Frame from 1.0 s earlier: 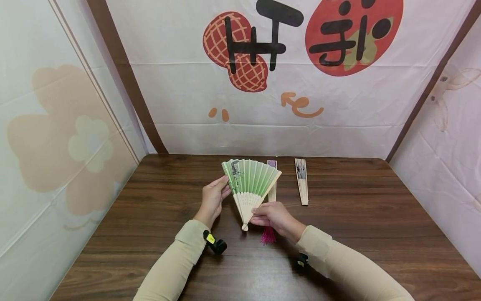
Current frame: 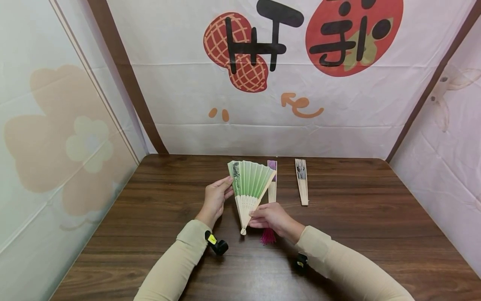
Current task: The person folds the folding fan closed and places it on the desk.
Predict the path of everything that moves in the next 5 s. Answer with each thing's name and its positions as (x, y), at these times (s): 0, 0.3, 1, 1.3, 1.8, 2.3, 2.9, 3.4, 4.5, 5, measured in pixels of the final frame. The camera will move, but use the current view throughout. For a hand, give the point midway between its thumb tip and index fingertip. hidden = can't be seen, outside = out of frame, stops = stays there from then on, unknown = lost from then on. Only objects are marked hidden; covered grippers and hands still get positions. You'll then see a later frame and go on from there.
left hand: (222, 178) (223, 178) (225, 180) (224, 180) (226, 181) (229, 181) (230, 183) (230, 181) (234, 181) (236, 182)

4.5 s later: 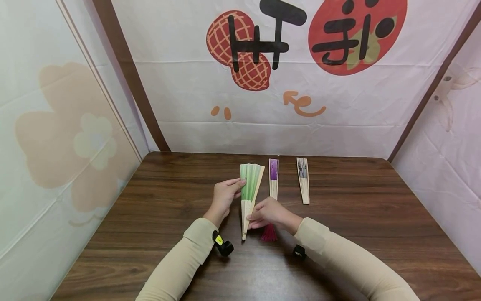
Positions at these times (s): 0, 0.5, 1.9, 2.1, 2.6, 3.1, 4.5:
green folding fan: (250, 196) (250, 196) (250, 182) (251, 175) (238, 178) (237, 182) (239, 182)
left hand: (235, 180) (238, 180) (238, 183) (236, 185) (226, 187) stops
right hand: (238, 220) (237, 220) (239, 200) (239, 192) (229, 189) (227, 197) (230, 197)

